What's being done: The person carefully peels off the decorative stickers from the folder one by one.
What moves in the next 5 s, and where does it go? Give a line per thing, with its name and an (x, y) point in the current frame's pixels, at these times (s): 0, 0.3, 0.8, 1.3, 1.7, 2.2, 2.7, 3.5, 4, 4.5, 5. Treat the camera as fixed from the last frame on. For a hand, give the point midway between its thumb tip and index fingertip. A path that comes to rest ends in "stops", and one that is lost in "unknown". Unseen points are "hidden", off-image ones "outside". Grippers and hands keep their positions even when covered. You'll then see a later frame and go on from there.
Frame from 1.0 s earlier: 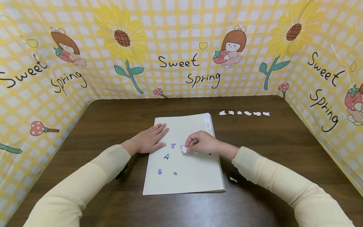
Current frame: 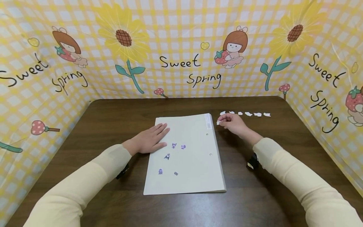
right hand: (212, 122) (215, 121) (217, 121) (217, 121) (218, 122) (218, 122) (218, 122) (209, 125) (194, 132) (181, 140) (177, 145)

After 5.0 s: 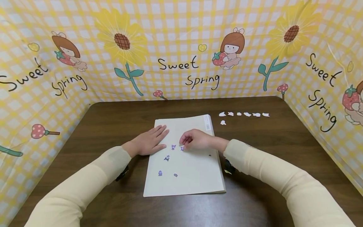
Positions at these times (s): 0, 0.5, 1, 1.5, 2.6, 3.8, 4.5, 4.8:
purple cartoon sticker with white back: (183, 148) (183, 149) (183, 149) (183, 149) (182, 149) (181, 148) (187, 143) (190, 141)
right hand: (176, 146) (175, 148) (175, 148) (176, 148) (176, 148) (176, 146) (181, 142) (185, 141)

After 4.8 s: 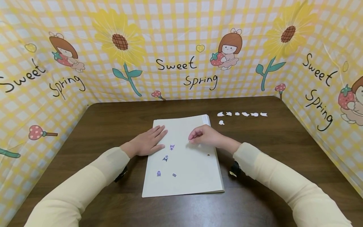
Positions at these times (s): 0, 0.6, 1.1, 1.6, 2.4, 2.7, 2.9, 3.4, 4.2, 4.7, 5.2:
purple cartoon sticker with white back: (189, 141) (196, 136) (207, 129) (222, 123) (230, 121) stops
right hand: (184, 141) (191, 136) (202, 129) (216, 123) (223, 121) stops

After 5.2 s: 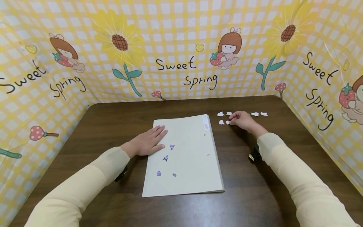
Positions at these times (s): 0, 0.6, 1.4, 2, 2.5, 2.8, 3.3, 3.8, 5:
right hand: (223, 121) (213, 121) (185, 132) (168, 142) (166, 145) stops

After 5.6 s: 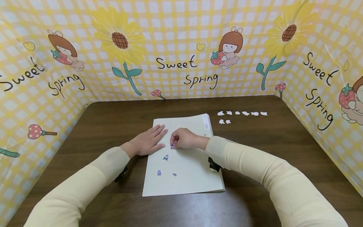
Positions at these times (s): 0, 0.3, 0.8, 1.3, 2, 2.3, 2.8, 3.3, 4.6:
purple pointy-eared sticker with white back: (172, 146) (172, 147) (172, 145) (175, 144) (180, 141) (183, 139) (191, 134) (206, 127) (236, 118)
right hand: (166, 146) (166, 145) (168, 144) (170, 143) (175, 140) (178, 139) (187, 133) (200, 125) (230, 117)

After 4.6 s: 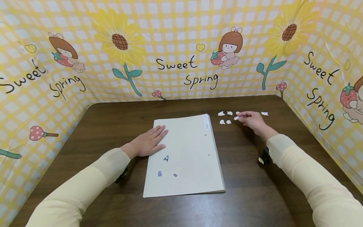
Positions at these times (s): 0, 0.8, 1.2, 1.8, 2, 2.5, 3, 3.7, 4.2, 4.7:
right hand: (231, 117) (230, 120) (231, 121) (230, 121) (230, 121) (231, 122) (231, 119) (207, 125) (183, 139) (164, 148)

